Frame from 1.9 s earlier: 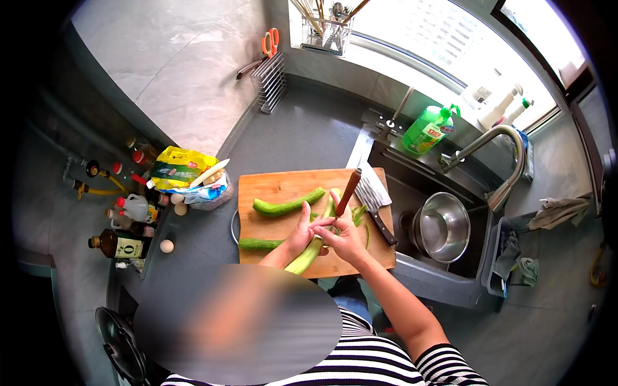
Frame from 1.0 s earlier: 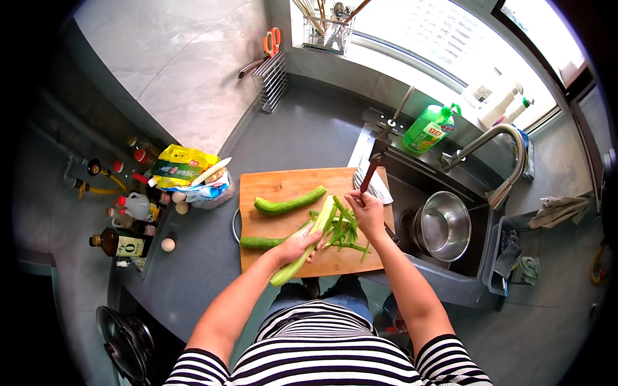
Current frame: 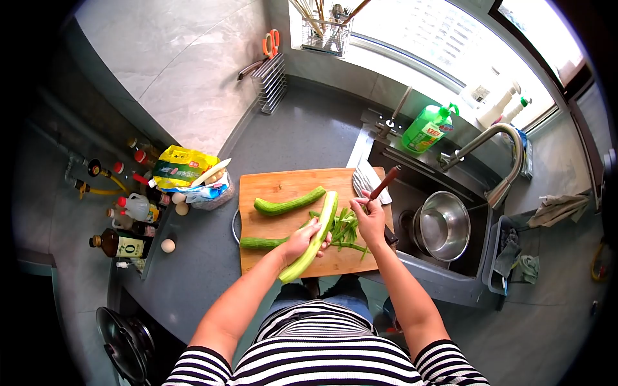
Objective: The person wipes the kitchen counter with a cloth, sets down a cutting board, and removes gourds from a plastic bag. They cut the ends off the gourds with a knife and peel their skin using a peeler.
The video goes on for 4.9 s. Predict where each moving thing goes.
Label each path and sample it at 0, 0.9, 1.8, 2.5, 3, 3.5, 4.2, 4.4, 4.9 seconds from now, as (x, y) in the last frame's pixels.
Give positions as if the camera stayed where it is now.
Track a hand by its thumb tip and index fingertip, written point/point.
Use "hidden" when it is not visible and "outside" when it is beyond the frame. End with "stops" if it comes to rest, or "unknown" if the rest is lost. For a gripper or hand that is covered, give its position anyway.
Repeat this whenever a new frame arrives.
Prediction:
wooden-handled peeler: (380, 188) (379, 175) (373, 193) (361, 196) (379, 183) (376, 181) (368, 181) (381, 187) (373, 185)
long pale green gourd: (317, 240) (318, 243) (322, 227) (316, 234) (323, 239) (317, 230) (317, 229) (311, 233) (318, 239)
left hand: (316, 216)/(331, 225) (321, 220)/(341, 232) (327, 228)/(315, 214) (296, 200)/(334, 212) (322, 219)/(336, 234) (327, 232)/(320, 214) (323, 231)/(324, 223) (306, 206)/(329, 222) (309, 201)/(343, 221)
right hand: (353, 203)/(354, 201) (354, 182)/(351, 184) (338, 207)/(343, 204) (326, 221)/(327, 211) (348, 190)/(345, 188) (343, 199)/(343, 196) (354, 197)/(357, 198) (348, 199)/(347, 199) (343, 192)/(340, 189)

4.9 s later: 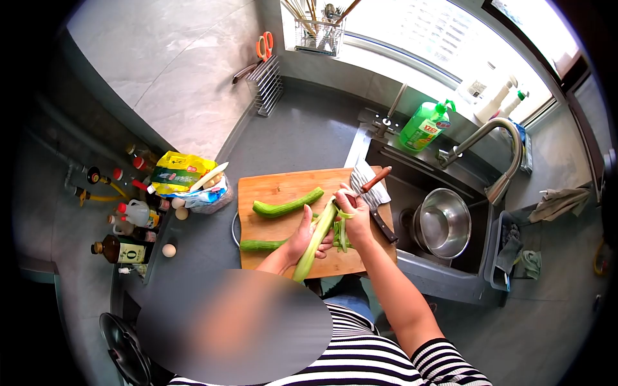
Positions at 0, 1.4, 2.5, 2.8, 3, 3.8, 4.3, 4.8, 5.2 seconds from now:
wooden-handled peeler: (370, 184) (381, 189) (354, 195) (387, 188) (396, 194) (384, 180) (372, 180) (385, 183) (377, 188)
left hand: (305, 203)/(341, 221) (310, 213)/(331, 231) (307, 204)/(332, 226) (314, 210)/(335, 230) (316, 215)/(330, 223) (314, 214)/(336, 229) (314, 213)/(331, 224) (311, 216)/(326, 227) (312, 210)/(327, 221)
right hand: (339, 193)/(337, 189) (354, 187)/(347, 190) (322, 218)/(321, 213) (355, 191)/(353, 191) (362, 193)/(358, 192) (356, 183)/(351, 187) (339, 194)/(337, 190) (358, 190)/(356, 192) (343, 202)/(340, 197)

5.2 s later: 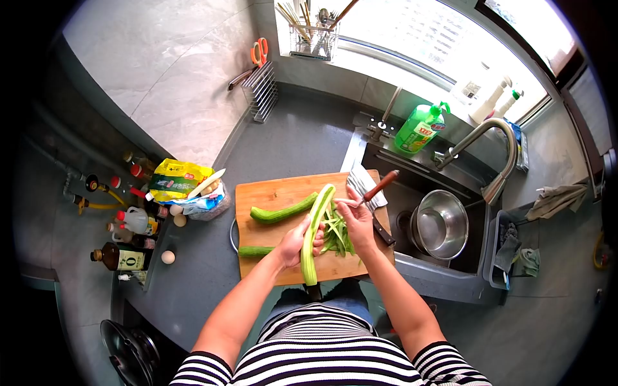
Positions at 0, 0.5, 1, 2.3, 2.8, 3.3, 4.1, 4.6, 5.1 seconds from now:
wooden-handled peeler: (373, 192) (364, 180) (373, 184) (343, 197) (380, 194) (391, 195) (387, 200) (361, 189) (313, 177)
long pale green gourd: (310, 234) (311, 242) (305, 236) (309, 233) (307, 230) (314, 230) (321, 228) (276, 187) (267, 186)
left hand: (309, 215)/(324, 226) (311, 212)/(321, 240) (310, 220)/(322, 223) (300, 204)/(330, 215) (300, 202)/(329, 216) (313, 212)/(332, 230) (320, 242)/(324, 224) (275, 196)/(280, 185) (268, 197)/(272, 180)
right hand: (339, 207)/(336, 202) (333, 192)/(331, 191) (348, 194)/(349, 193) (310, 224)/(310, 212) (347, 198)/(342, 199) (353, 199)/(351, 197) (357, 206)/(354, 206) (333, 207)/(332, 208) (302, 203)/(306, 199)

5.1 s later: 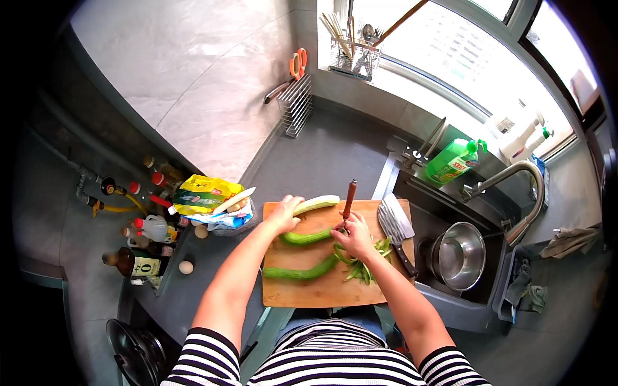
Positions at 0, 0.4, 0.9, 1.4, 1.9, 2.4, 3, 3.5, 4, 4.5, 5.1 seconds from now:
wooden-handled peeler: (348, 207) (348, 208) (368, 208) (411, 229) (404, 227) (405, 221) (413, 223) (414, 222) (403, 229) (407, 228) (390, 237)
shorter curved green gourd: (310, 238) (310, 238) (310, 238) (310, 242) (331, 237) (368, 267) (353, 273) (351, 269) (360, 271) (356, 262) (362, 267)
left hand: (298, 220)/(303, 202) (304, 218)/(306, 215) (310, 221)/(307, 218) (352, 244)/(353, 237) (338, 233)/(332, 231) (357, 243)/(381, 249) (360, 260)/(364, 256) (364, 270)/(359, 256) (357, 248)/(370, 254) (373, 260)/(365, 250) (343, 239)/(375, 246)
right hand: (334, 232)/(339, 228) (333, 235)/(336, 233) (345, 229)/(346, 229) (383, 240)/(381, 239) (373, 240)/(371, 237) (378, 241)/(376, 237) (382, 236)/(380, 233) (388, 224)/(384, 229) (371, 248)/(370, 244) (379, 244)/(377, 241) (361, 268)/(359, 261)

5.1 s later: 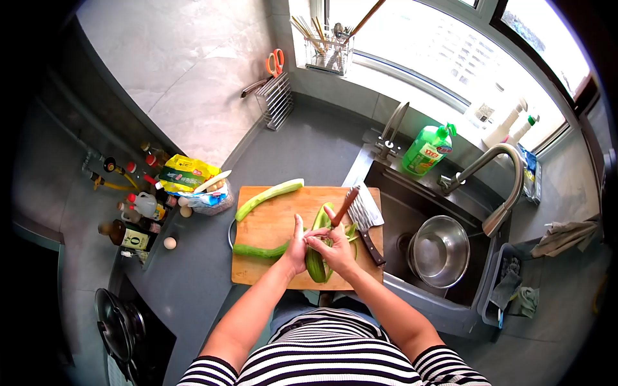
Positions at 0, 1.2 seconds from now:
wooden-handled peeler: (341, 213) (367, 189)
left hand: (296, 213)/(331, 225) (307, 222)/(331, 232)
right hand: (310, 242)/(309, 236) (336, 200)/(334, 200)

